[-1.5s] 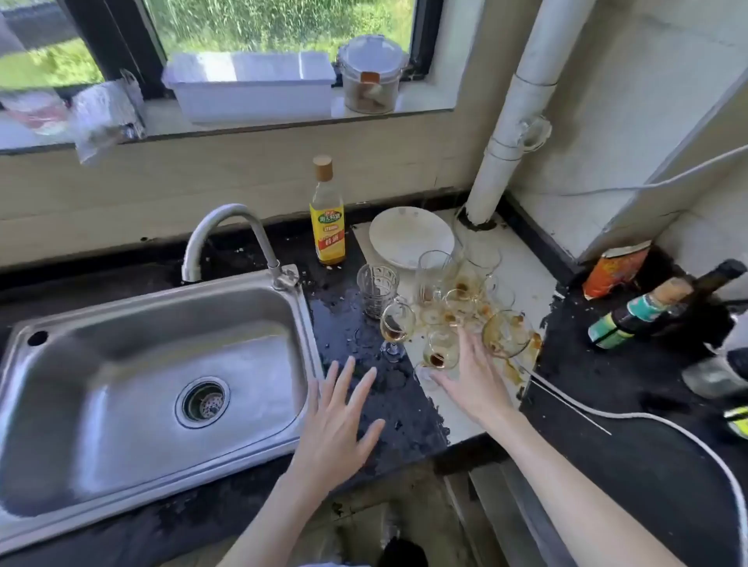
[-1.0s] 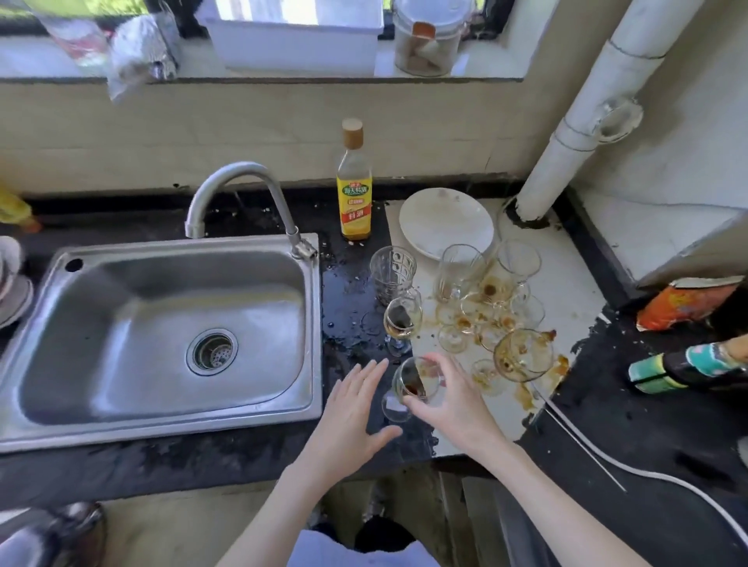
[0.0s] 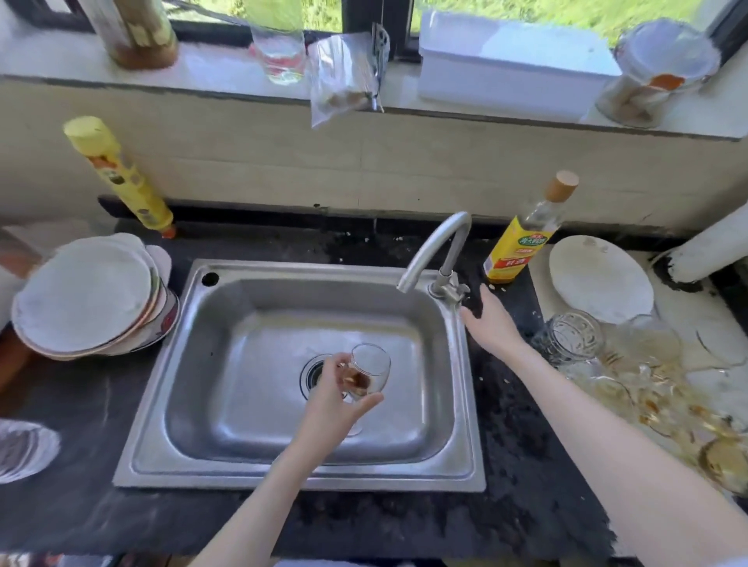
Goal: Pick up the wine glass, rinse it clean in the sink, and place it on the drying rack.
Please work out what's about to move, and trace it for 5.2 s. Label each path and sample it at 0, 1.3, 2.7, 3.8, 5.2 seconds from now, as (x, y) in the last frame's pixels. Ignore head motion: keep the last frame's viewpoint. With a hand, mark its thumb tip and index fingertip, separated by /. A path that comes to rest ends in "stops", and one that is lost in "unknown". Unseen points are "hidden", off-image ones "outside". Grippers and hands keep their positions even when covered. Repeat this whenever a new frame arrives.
small clear wine glass: (365, 374) (376, 356) (385, 337) (396, 337) (403, 348)
left hand: (380, 398)/(355, 360) (386, 342)/(383, 353) (397, 304)/(382, 296) (402, 340)/(402, 339) (385, 365)/(397, 365)
right hand: (459, 305)/(482, 283) (391, 349)/(382, 356) (401, 308)/(370, 344) (401, 298)/(380, 329) (402, 302)/(377, 337)

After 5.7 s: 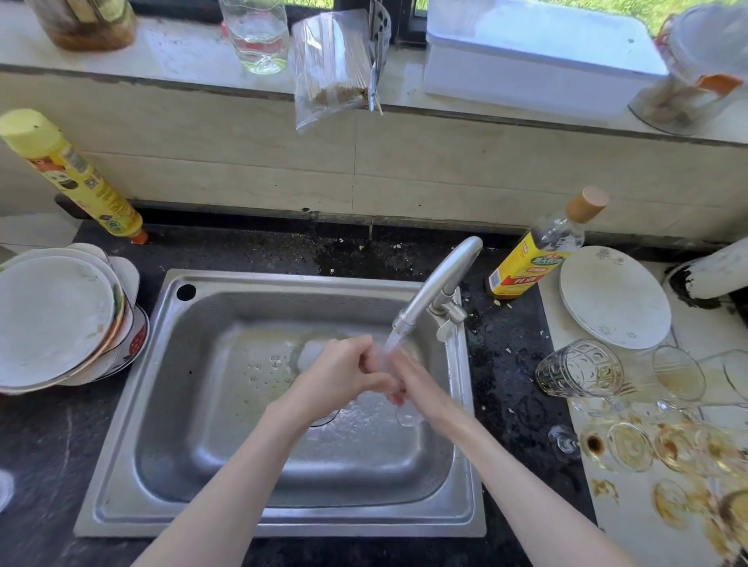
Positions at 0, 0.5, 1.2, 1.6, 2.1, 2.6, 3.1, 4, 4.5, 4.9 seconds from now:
small clear wine glass: (383, 372) (387, 374) (372, 388) (368, 368) (341, 366) (357, 346) (374, 357) (378, 371) (389, 374) (390, 365)
left hand: (392, 384)/(372, 376) (397, 381)/(377, 375) (365, 352)/(370, 367) (355, 333)/(356, 349) (326, 344)/(332, 360) (370, 324)/(360, 336) (399, 340)/(374, 329) (352, 356)/(372, 348) (366, 353)/(369, 366) (359, 338)/(359, 335)
right hand: (389, 339)/(367, 370) (399, 339)/(366, 369) (373, 376)/(367, 401) (382, 360)/(370, 375) (369, 357)/(355, 357) (385, 372)/(389, 381) (374, 382)/(382, 388) (376, 400)/(378, 360) (394, 336)/(390, 384) (409, 325)/(380, 355)

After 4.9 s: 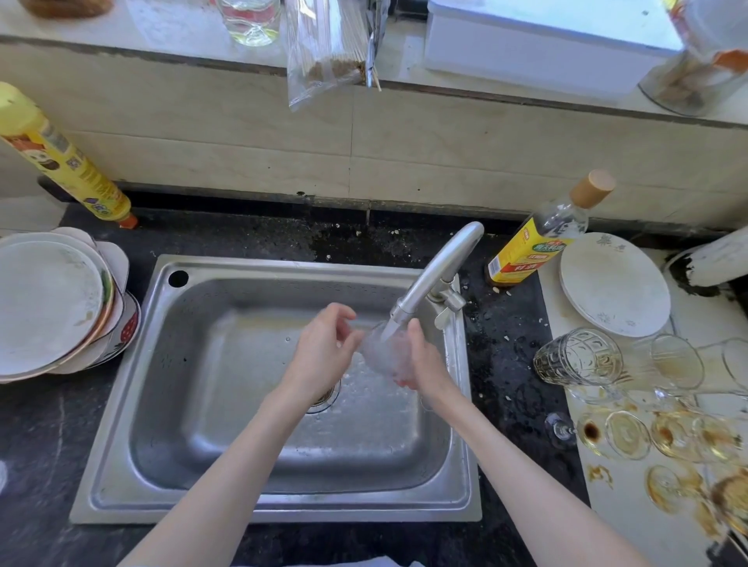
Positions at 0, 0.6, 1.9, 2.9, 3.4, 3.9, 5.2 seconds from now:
small clear wine glass: (388, 353) (382, 355) (372, 350) (373, 338) (387, 354) (409, 351) outside
metal faucet handle: (449, 311) (449, 311) (449, 311) (460, 300) stops
left hand: (356, 327)/(356, 324) (388, 369)/(387, 363) (364, 378)/(369, 379) (374, 358)/(379, 357) (391, 375)/(386, 374) (382, 401)/(381, 353) outside
right hand: (407, 313)/(377, 344) (385, 322)/(375, 353) (428, 331)/(419, 325) (463, 307)/(451, 306) (415, 342)/(410, 342) (395, 364)/(393, 364) outside

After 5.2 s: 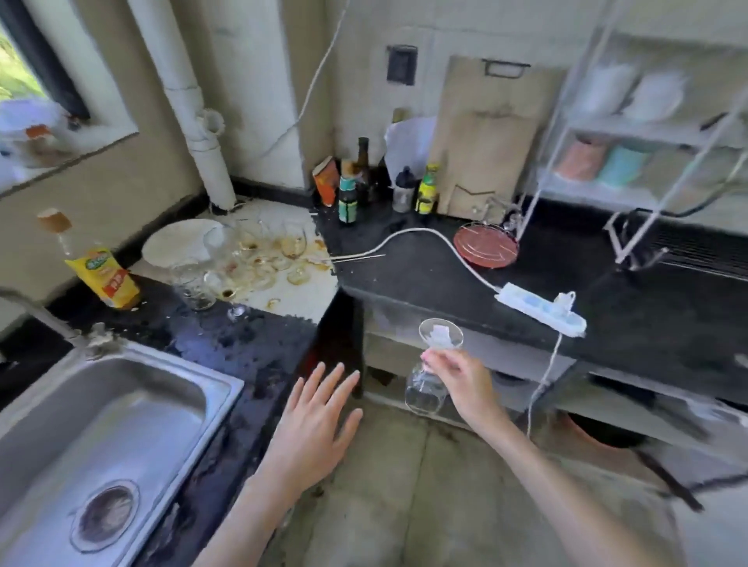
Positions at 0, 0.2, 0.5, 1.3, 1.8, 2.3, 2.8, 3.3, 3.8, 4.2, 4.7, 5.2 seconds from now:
small clear wine glass: (429, 380) (552, 399) (727, 395) outside (719, 159) (704, 172) (703, 165) (703, 165) hidden hidden hidden hidden
left hand: (361, 402)/(355, 377) (505, 404)/(489, 388) (673, 388)/(637, 374) (745, 207)/(741, 189) (739, 172)/(732, 149) (742, 172)/(736, 147) outside/(741, 146) (720, 274)/(689, 250) (637, 375)/(572, 369) (480, 353)/(424, 342) (328, 323)/(274, 319) (214, 311)/(172, 319)
right hand: (426, 358)/(417, 360) (567, 377)/(559, 376) outside outside (747, 134)/(735, 136) (733, 144)/(720, 147) outside outside/(722, 232) (650, 354)/(596, 331) (500, 309)/(445, 285) (323, 292)/(300, 267) (220, 285)/(218, 250)

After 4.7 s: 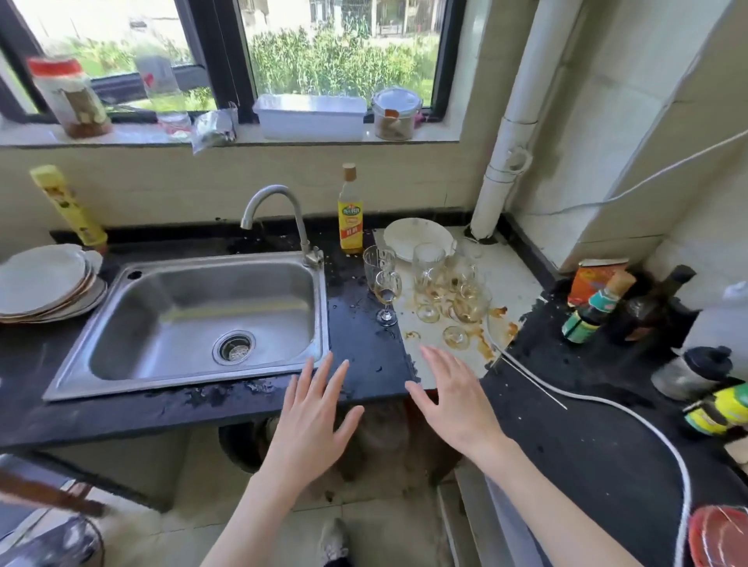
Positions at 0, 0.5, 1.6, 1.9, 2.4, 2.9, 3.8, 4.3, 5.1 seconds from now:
small clear wine glass: (387, 292) (387, 292) (262, 298) (250, 293) (259, 298) (260, 299) (260, 292) stops
metal faucet handle: (316, 256) (316, 256) (316, 256) (312, 251) (305, 253) (295, 249) stops
left hand: (360, 407)/(345, 352) (324, 302)/(321, 283) (265, 293)/(253, 277) (251, 285)/(238, 274) (257, 288)/(246, 277) (253, 281)/(251, 285) (242, 253)/(257, 272) (253, 253)/(262, 269) (251, 250)/(258, 267)
right hand: (406, 377)/(419, 336) (378, 289)/(409, 263) (258, 262)/(270, 259) (302, 246)/(313, 238) (295, 267)/(300, 262) (267, 278)/(262, 288) (257, 266)/(241, 283) (265, 263)/(245, 283) (263, 255)/(238, 280)

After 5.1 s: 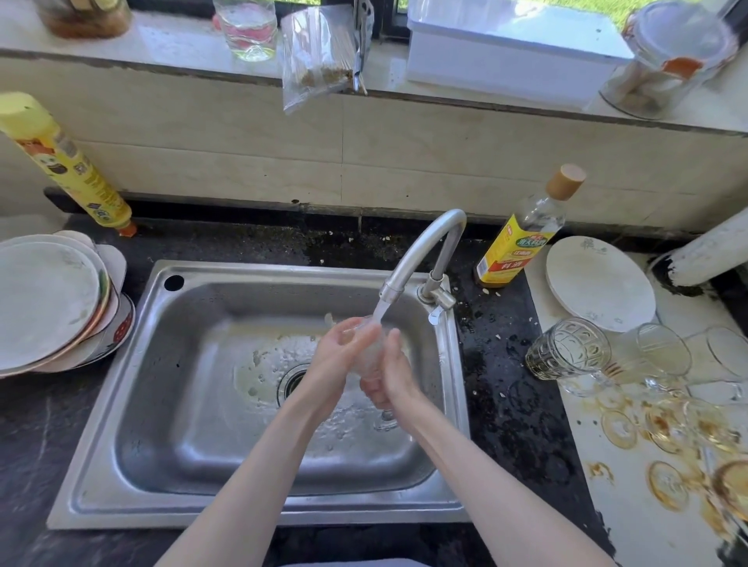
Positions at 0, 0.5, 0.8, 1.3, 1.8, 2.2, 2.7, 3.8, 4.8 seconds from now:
small clear wine glass: (369, 355) (376, 359) (373, 352) (376, 357) (366, 384) (377, 363) (376, 362) (384, 357) (387, 366)
left hand: (383, 325)/(373, 327) (389, 330)/(381, 326) (380, 328)/(375, 321) (371, 317)/(377, 323) (347, 363)/(362, 378) (376, 355)/(378, 341) (375, 369)/(367, 370) (384, 373)/(377, 370) (379, 394)/(384, 389)
right hand: (393, 322)/(351, 365) (398, 325)/(365, 375) (395, 330)/(355, 355) (401, 328)/(361, 364) (365, 365)/(368, 395) (390, 320)/(352, 360) (369, 335)/(354, 346) (383, 321)/(362, 345) (387, 317)/(356, 362)

